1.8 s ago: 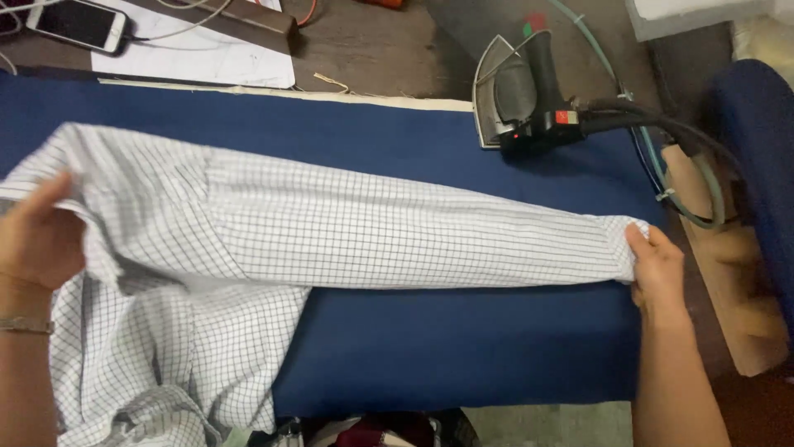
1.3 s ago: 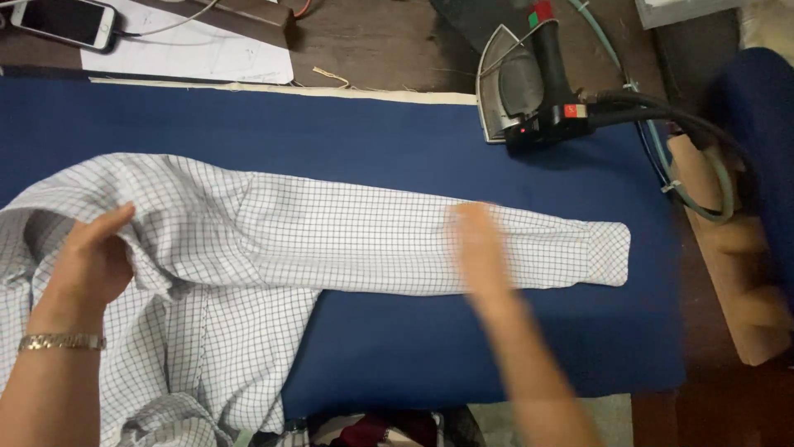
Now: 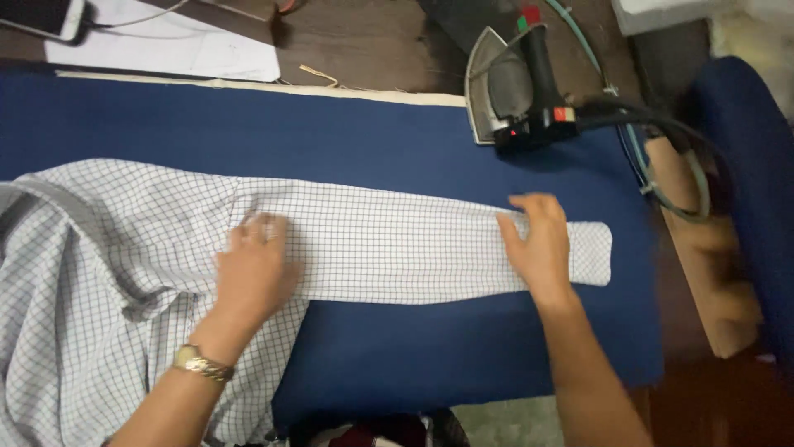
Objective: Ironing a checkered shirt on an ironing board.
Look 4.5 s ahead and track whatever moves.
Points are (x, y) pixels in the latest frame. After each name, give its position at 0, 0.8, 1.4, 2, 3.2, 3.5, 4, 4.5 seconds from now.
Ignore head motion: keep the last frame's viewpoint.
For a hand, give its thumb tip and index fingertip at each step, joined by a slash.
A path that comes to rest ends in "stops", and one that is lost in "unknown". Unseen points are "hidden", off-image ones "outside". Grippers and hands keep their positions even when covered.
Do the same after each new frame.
white checkered shirt: (211, 273) (211, 273) (204, 301) (154, 298) (195, 290) (154, 324) (165, 308) (129, 329)
steam iron with black handle: (521, 93) (526, 94) (513, 131) (430, 246) (516, 130) (518, 91) (522, 85) (522, 85)
left hand: (296, 269)/(286, 223) (232, 246)/(217, 231) (91, 239)/(68, 248) (61, 211)/(59, 217) (47, 242)/(45, 262) (41, 262)/(51, 266) (12, 212)/(19, 201) (27, 224)/(44, 213)
right hand: (494, 224)/(502, 207) (527, 13)/(528, 48) (510, 62)/(540, 128) (386, 238)/(433, 248) (498, 78)/(534, 123) (503, 35)/(531, 63) (276, 218)/(268, 204) (233, 226)/(233, 219)

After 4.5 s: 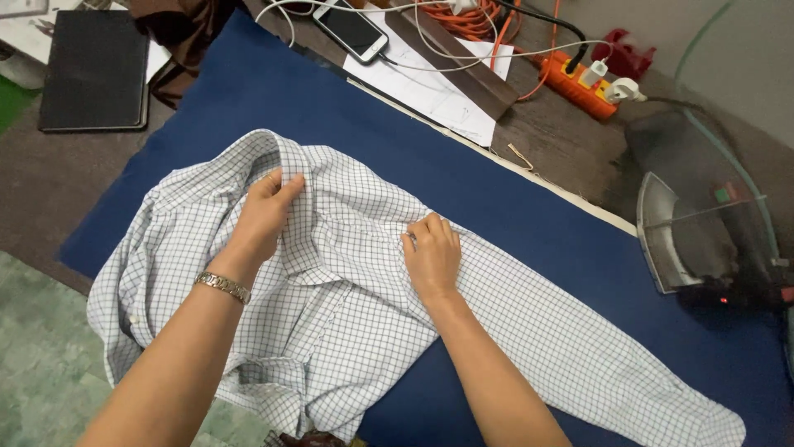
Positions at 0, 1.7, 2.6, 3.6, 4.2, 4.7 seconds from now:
white checkered shirt: (335, 286) (320, 412) (360, 289) (348, 306) stops
steam iron with black handle: (701, 242) (701, 242) (701, 242) (701, 242) (702, 258) (567, 307)
right hand: (407, 240)/(411, 235) outside (500, 361)/(501, 371) (750, 236)/(784, 231) (704, 215)/(720, 256) (545, 313)/(570, 309)

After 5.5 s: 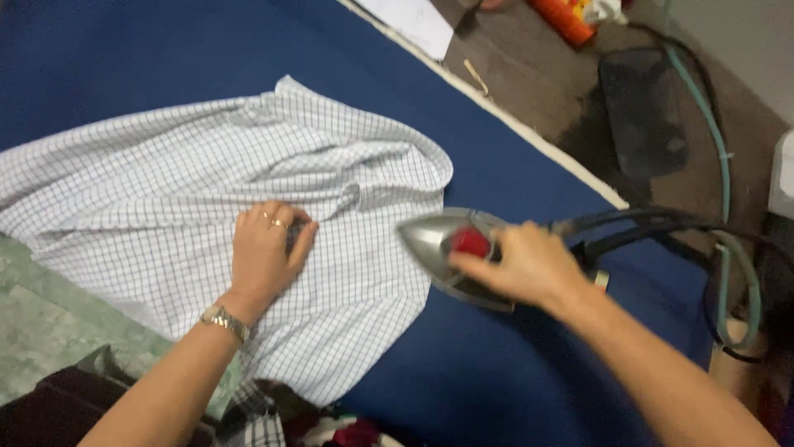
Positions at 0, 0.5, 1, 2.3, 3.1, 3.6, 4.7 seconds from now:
white checkered shirt: (248, 230) (248, 230) (248, 230) (261, 248) outside outside outside
steam iron with black handle: (481, 258) (477, 289) (471, 282) (653, 212) stops
left hand: (312, 225)/(305, 224) (357, 276)/(352, 280) (340, 246)/(362, 235) (299, 172)/(300, 181) (169, 445)/outside outside outside
right hand: (454, 270)/(497, 272) (458, 319)/(490, 306) (448, 302)/(482, 290) (447, 185)/(461, 132) outside outside outside

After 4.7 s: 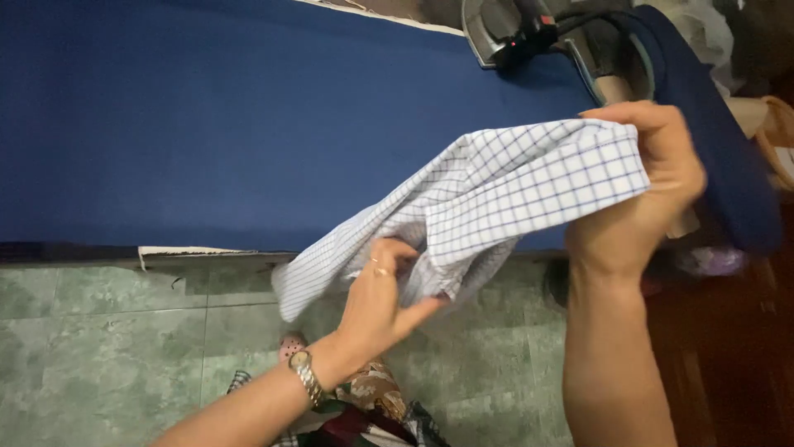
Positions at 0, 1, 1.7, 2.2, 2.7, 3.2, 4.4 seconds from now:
white checkered shirt: (453, 217) (366, 258) (245, 200) (338, 155) (311, 147) (320, 134) (309, 150)
left hand: (446, 299)/(418, 258) (253, 267)/(260, 233) (56, 90)/(18, 78) (335, 61)/(329, 48) (387, 213)/(388, 179) (400, 118)/(393, 111) (423, 140)/(402, 93)
right hand: (580, 125)/(593, 122) (529, 196)/(522, 191) (476, 189)/(466, 169) (468, 149)/(454, 130) (455, 145)/(440, 123) (462, 142)/(445, 132) (451, 145)/(441, 142)

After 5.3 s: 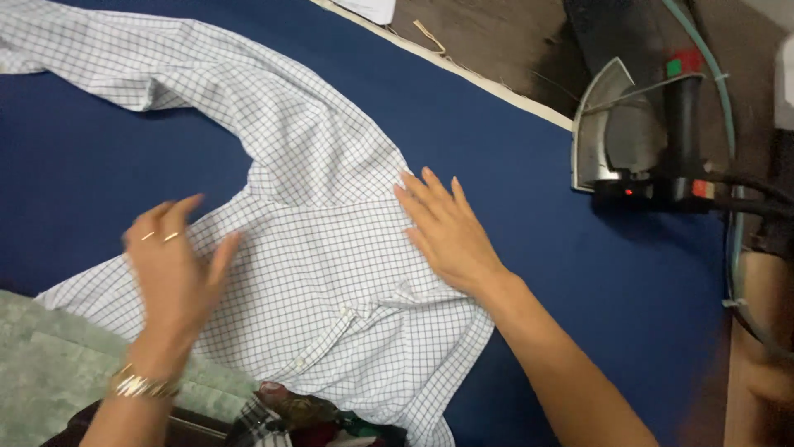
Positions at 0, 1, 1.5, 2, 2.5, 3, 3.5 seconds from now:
steam iron with black handle: (639, 139) (639, 139) (602, 126) (459, 218) (468, 222) (477, 216) (615, 169)
left hand: (239, 232)/(196, 197) (442, 271)/(445, 218) unknown
right hand: (410, 227)/(396, 188) (668, 108)/(704, 104) (628, 77)/(634, 126) (444, 240)/(478, 227) (460, 253)/(492, 236) (465, 243)/(505, 237) (631, 105)/(638, 153)

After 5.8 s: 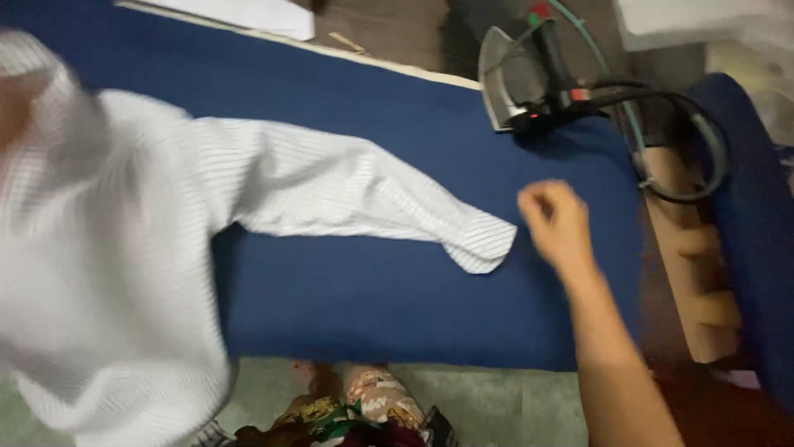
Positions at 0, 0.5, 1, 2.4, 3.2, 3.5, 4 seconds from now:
white checkered shirt: hidden (179, 189) (179, 174) (174, 184) (164, 212) (162, 208) (153, 208)
steam iron with black handle: (531, 84) (531, 84) (531, 84) (475, 169) (470, 248) (466, 246) (465, 169)
right hand: (520, 198)/(521, 195) (481, 206)/(471, 205) (539, 34)/(552, 30) (453, 162)/(478, 172) (444, 264)/(474, 262) (436, 269)/(471, 264) (439, 154)/(470, 169)

